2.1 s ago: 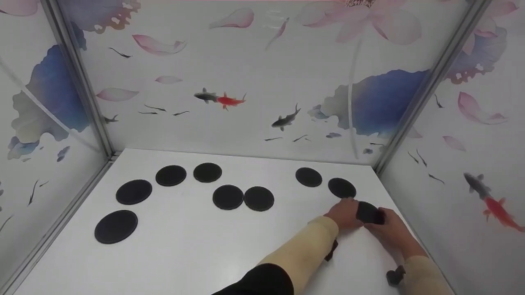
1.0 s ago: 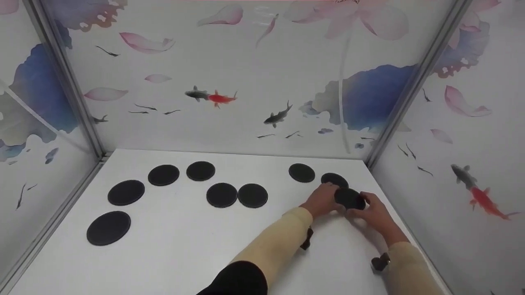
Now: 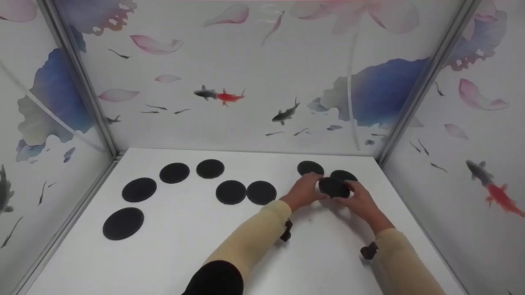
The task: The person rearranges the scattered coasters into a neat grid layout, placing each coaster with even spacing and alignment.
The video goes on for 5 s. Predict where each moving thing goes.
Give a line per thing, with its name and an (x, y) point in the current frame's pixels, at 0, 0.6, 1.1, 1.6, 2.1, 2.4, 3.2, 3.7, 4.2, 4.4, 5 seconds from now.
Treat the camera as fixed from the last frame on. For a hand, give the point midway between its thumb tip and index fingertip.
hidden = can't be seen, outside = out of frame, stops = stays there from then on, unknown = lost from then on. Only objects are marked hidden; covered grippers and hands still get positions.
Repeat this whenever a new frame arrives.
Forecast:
black round coaster: (334, 188) (322, 184) (312, 182) (303, 180) (295, 181) (293, 181) (291, 188) stops
left hand: (328, 187) (316, 183) (307, 182) (299, 182) (291, 182) (289, 183) (286, 190) (286, 193) stops
right hand: (342, 190) (330, 186) (319, 185) (310, 183) (303, 183) (300, 182) (299, 189) (299, 191) stops

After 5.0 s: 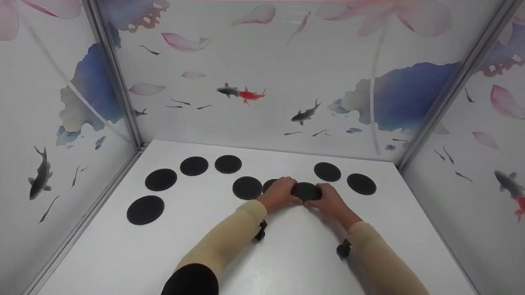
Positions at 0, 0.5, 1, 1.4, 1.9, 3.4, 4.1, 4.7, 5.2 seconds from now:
left hand: (302, 196) (302, 196) (302, 196) (301, 197) (301, 196) (326, 187) (348, 182) (352, 183) (354, 185)
right hand: (314, 194) (312, 197) (312, 197) (311, 198) (312, 197) (338, 187) (366, 187) stops

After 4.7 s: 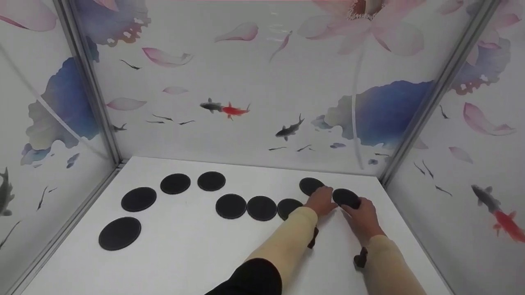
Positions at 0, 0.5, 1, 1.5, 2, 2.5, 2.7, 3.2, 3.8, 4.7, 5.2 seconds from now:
black round coaster: (346, 198) (346, 198) (346, 198) (346, 199) (345, 197) (342, 195) (339, 194) (328, 192) (314, 196) (294, 218) (291, 227)
left hand: (337, 198) (339, 200) (342, 201) (343, 200) (338, 197) (336, 193) (332, 194) (321, 193) (307, 197) (287, 219) (284, 228)
right hand: (352, 202) (350, 203) (350, 203) (350, 203) (352, 201) (349, 197) (347, 198) (336, 196) (321, 199) (303, 221) (299, 230)

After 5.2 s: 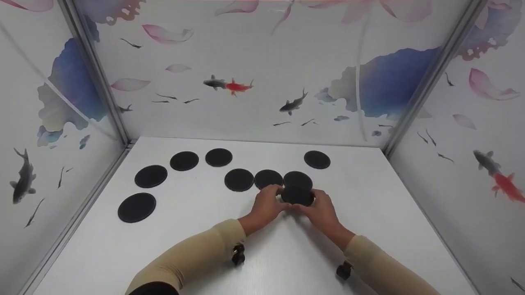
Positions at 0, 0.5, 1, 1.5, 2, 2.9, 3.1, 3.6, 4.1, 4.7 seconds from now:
black round coaster: (297, 196) (297, 201) (297, 203) (294, 205) (296, 206) (297, 207) stops
left hand: (291, 198) (291, 203) (291, 207) (289, 210) (292, 211) (289, 211) (290, 210) (292, 210) (287, 208) (260, 199)
right hand: (305, 199) (304, 204) (304, 205) (302, 209) (302, 211) (305, 213) (306, 213) (307, 210) (306, 203) (303, 198)

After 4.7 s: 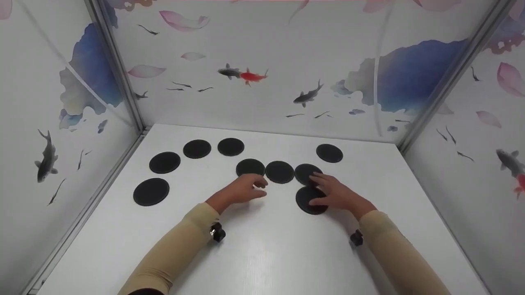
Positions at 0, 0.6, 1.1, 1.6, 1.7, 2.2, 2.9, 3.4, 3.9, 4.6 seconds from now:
black round coaster: (151, 192) (151, 192) (151, 192) (153, 190) (153, 189) (154, 189) (154, 190) (158, 188) (179, 183) (209, 180)
left hand: (271, 189) (221, 176) (160, 181) (159, 189) (160, 189) (160, 189) (160, 192) (164, 191) (185, 183) (214, 181)

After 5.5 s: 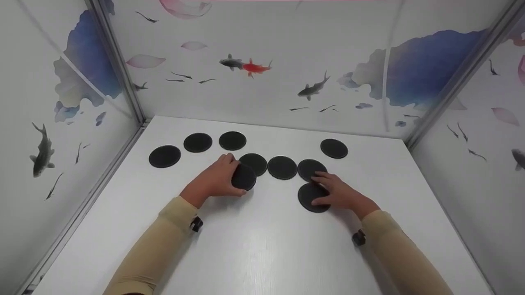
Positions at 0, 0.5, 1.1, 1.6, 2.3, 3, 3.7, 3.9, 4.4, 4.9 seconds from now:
black round coaster: (242, 178) (255, 181) (266, 182) (274, 184) (282, 191) stops
left hand: (247, 178) (260, 180) (272, 182) (279, 184) (287, 190) (288, 194) stops

